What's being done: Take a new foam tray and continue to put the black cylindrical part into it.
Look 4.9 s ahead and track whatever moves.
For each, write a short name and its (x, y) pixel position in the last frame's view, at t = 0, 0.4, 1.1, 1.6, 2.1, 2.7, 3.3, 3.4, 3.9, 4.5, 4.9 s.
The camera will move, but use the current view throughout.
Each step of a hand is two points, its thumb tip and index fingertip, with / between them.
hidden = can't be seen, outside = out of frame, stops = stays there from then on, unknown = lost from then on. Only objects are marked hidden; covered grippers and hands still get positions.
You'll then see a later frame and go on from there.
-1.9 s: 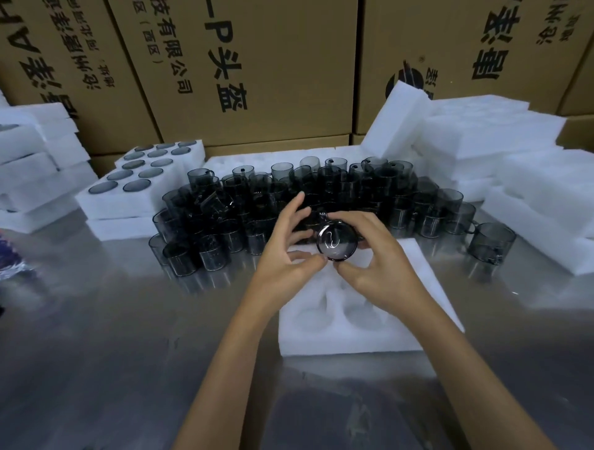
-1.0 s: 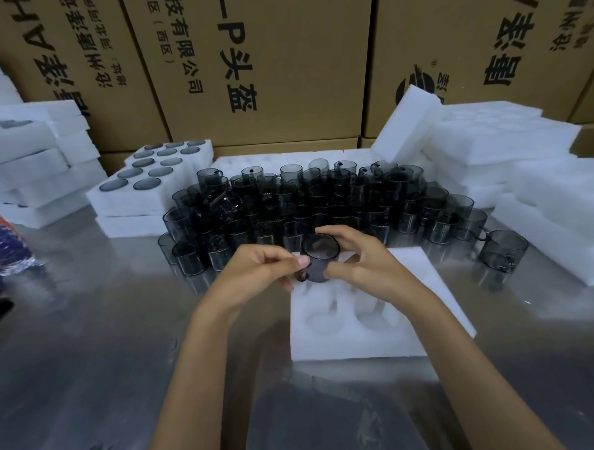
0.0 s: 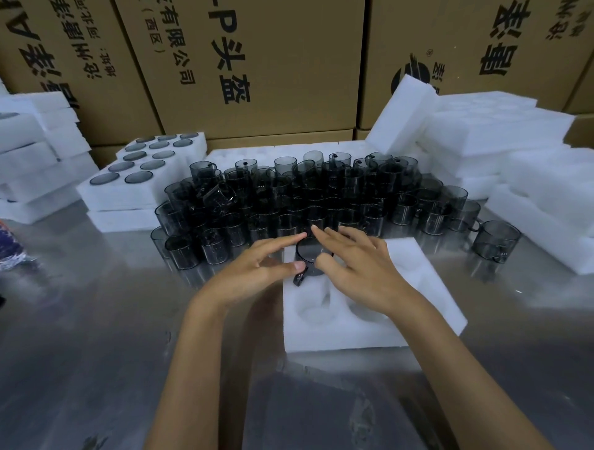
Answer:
smoky black glass cup: (313, 255) (305, 260) (311, 263) (333, 263) stops
smoky black glass cup: (497, 241) (497, 241) (497, 241) (494, 237) (468, 212) (347, 218) (352, 243) (357, 246) (361, 252) (358, 259) (358, 260)
left hand: (307, 263)/(309, 231) (301, 267)/(307, 240) (307, 276)/(315, 245) (304, 270)/(317, 247) (303, 252)/(310, 241) (331, 252)/(326, 215) (333, 254)/(333, 235) (331, 255)/(336, 233) (344, 256)/(346, 232) (346, 268)/(343, 241) (279, 236)/(290, 216)
right hand: (323, 255)/(310, 226) (313, 262)/(308, 227) (314, 271)/(308, 241) (466, 245)/(492, 234) (440, 220)/(477, 208) (318, 237)/(358, 205) (344, 245)/(351, 225) (348, 248)/(356, 230) (355, 262)/(360, 235) (352, 267)/(348, 238) (351, 265)/(350, 242)

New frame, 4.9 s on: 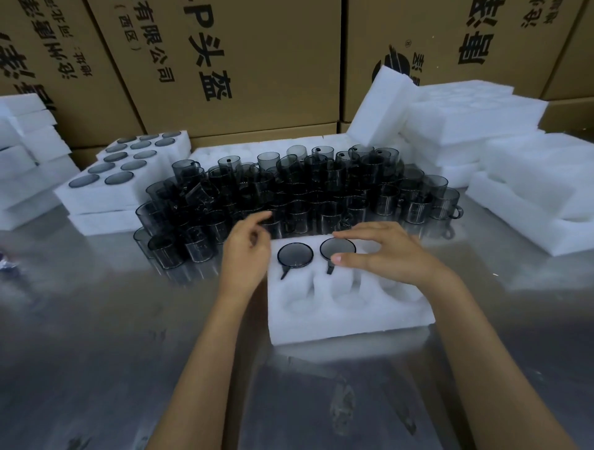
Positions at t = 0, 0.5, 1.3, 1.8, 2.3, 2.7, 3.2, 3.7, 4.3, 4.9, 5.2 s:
smoky black glass cup: (270, 225) (262, 233) (326, 218) (391, 207) (381, 236) (382, 241) (381, 242) (370, 243) stops
smoky black glass cup: (355, 212) (355, 212) (355, 212) (355, 212) (355, 212) (355, 212) (355, 212) (359, 210) (352, 190) (307, 227) (311, 228)
left hand: (261, 231)/(271, 211) (266, 246)/(268, 234) (309, 239)/(320, 220) (325, 248)/(330, 209) (324, 255)/(328, 224) (324, 254)/(328, 224) (325, 256)/(330, 229) (324, 255)/(328, 230) (286, 230)/(294, 203) (326, 256)/(299, 217) (321, 258)/(308, 212)
right hand: (331, 256)/(330, 234) (332, 255)/(331, 230) (341, 240)/(324, 194) (371, 228)/(388, 197) (369, 259)/(379, 224) (379, 244)/(371, 220) (373, 238)/(364, 224) (359, 223)/(357, 218) (336, 197)/(357, 172) (334, 202)/(315, 210) (339, 217)/(327, 212)

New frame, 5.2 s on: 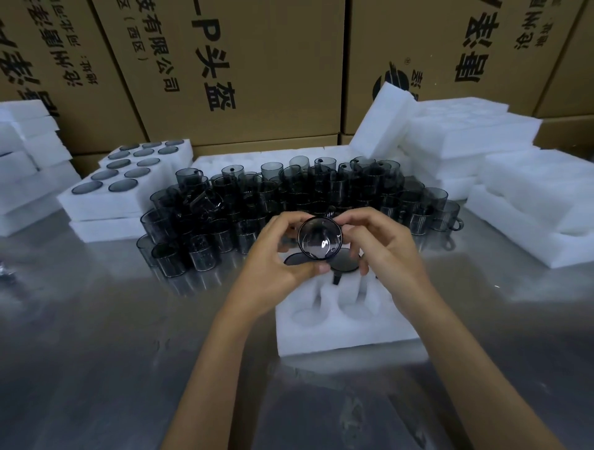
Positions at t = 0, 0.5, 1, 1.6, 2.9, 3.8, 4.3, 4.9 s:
smoky black glass cup: (320, 238) (308, 289) (311, 300) (309, 306) (262, 301) stops
smoky black glass cup: (332, 226) (332, 226) (332, 226) (332, 226) (345, 237) (358, 281) (359, 293) (356, 299)
left hand: (330, 268)/(316, 222) (317, 317)/(310, 277) (309, 277)/(310, 281) (307, 294)/(282, 273) (336, 264)/(339, 204) (381, 313)/(358, 265) (375, 289)/(359, 275) (365, 302)/(347, 251)
right hand: (347, 228)/(335, 223) (321, 269)/(313, 260) (321, 281)/(315, 273) (322, 278)/(322, 271) (342, 265)/(341, 204) (370, 253)/(367, 261) (370, 267)/(367, 271) (364, 282)/(368, 256)

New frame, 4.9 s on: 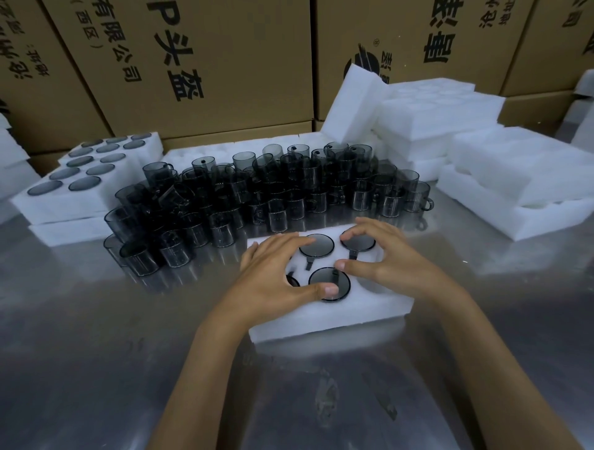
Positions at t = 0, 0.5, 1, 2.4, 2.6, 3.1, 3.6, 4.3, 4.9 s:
white six-hole foam tray: (329, 283) (329, 283) (329, 283) (329, 283) (329, 283) (329, 283) (329, 283) (284, 248) (117, 124)
smoky black glass cup: (265, 251) (265, 251) (265, 251) (265, 251) (265, 251) (265, 251) (265, 251) (229, 223) (65, 139)
smoky black glass cup: (316, 246) (316, 246) (316, 246) (316, 246) (316, 246) (316, 246) (316, 246) (279, 216) (90, 103)
smoky black glass cup: (358, 241) (358, 241) (358, 241) (358, 241) (358, 241) (358, 241) (358, 241) (318, 209) (107, 71)
smoky black glass cup: (291, 281) (291, 281) (291, 281) (291, 281) (291, 281) (291, 281) (269, 275) (241, 267) (125, 143)
smoky black glass cup: (329, 284) (302, 284) (302, 284) (302, 284) (302, 284) (302, 284) (302, 284) (295, 257) (142, 106)
smoky black glass cup: (278, 215) (278, 215) (277, 214) (339, 264) (340, 269) (341, 273) (341, 277) (342, 248) (158, 75)
left hand: (335, 286)/(318, 236) (292, 248)/(289, 235) (290, 251)/(291, 229) (335, 285)/(338, 228) (337, 288)/(339, 232) (342, 276)/(343, 243) (323, 260)/(325, 238) (246, 238)/(241, 212) (116, 141)/(114, 145)
right hand: (336, 266)/(339, 240) (334, 246)/(328, 225) (284, 209)/(275, 204) (345, 219)/(334, 226) (335, 233)/(331, 243) (348, 254)/(335, 251) (342, 263)/(330, 245) (342, 233)/(338, 206) (330, 234)/(317, 250)

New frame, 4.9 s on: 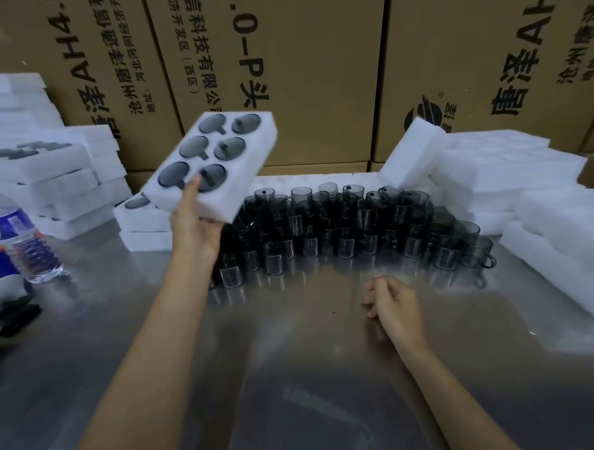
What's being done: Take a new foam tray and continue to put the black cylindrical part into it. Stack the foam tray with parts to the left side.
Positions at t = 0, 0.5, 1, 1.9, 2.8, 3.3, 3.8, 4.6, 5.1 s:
white six-hole foam tray: (212, 164) (153, 172) (153, 180) (158, 181) stops
smoky black glass cup: (174, 174) (128, 164) (126, 173) (135, 178) stops
smoky black glass cup: (194, 147) (142, 154) (143, 166) (149, 169) stops
smoky black glass cup: (213, 123) (154, 148) (156, 160) stops
smoky black glass cup: (212, 177) (166, 168) (160, 174) (168, 176) stops
smoky black glass cup: (229, 148) (176, 159) (174, 167) (179, 167) stops
smoky black glass cup: (246, 123) (184, 152) (184, 160) stops
white six-hole foam tray: (412, 154) (412, 154) (412, 154) (412, 154) (407, 146) (372, 245) (356, 312) (363, 315) (363, 315)
smoky black glass cup: (230, 270) (230, 270) (230, 270) (230, 270) (230, 270) (230, 270) (230, 270) (254, 252) (330, 268)
left hand: (206, 176)/(202, 178) (148, 158)/(129, 194) (154, 173)/(148, 178) (298, 181)/(297, 182) (407, 175)/(398, 142) (411, 306)/(425, 288) (292, 256)/(290, 240) (275, 259)/(247, 234) (351, 285)/(329, 239)
right hand: (380, 279)/(366, 293) (374, 279)/(363, 296) (373, 278)/(362, 294) (386, 269)/(374, 277) (412, 262)/(397, 260) (421, 251)/(410, 244) (394, 274)/(388, 281) (388, 287)/(386, 277) (385, 269)/(386, 243)

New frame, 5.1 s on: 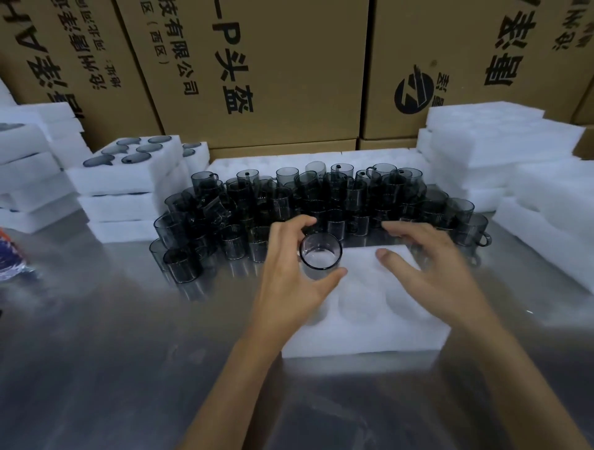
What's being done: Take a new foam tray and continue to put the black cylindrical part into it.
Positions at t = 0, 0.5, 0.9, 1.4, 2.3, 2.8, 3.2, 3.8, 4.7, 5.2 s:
smoky black glass cup: (320, 253) (340, 261) (299, 241) (321, 263) (303, 258) (299, 266) (300, 269) (309, 274) stops
smoky black glass cup: (260, 244) (260, 244) (260, 244) (260, 244) (260, 244) (260, 244) (260, 244) (257, 249) (346, 238) (345, 242)
left hand: (344, 271)/(318, 222) (352, 281)/(337, 225) (318, 253)/(287, 207) (317, 277)/(313, 223) (300, 248)/(309, 228) (300, 263)/(304, 240) (301, 267)/(308, 249) (274, 259)/(259, 255) (336, 264)/(327, 213) (348, 268)/(337, 214)
right hand: (380, 252)/(381, 224) (331, 281)/(335, 240) (354, 253)/(349, 239) (344, 268)/(337, 240) (312, 282)/(319, 270) (311, 285)/(313, 258) (312, 290)/(311, 261) (360, 257)/(354, 248) (375, 247)/(371, 252) (362, 265)/(359, 272)

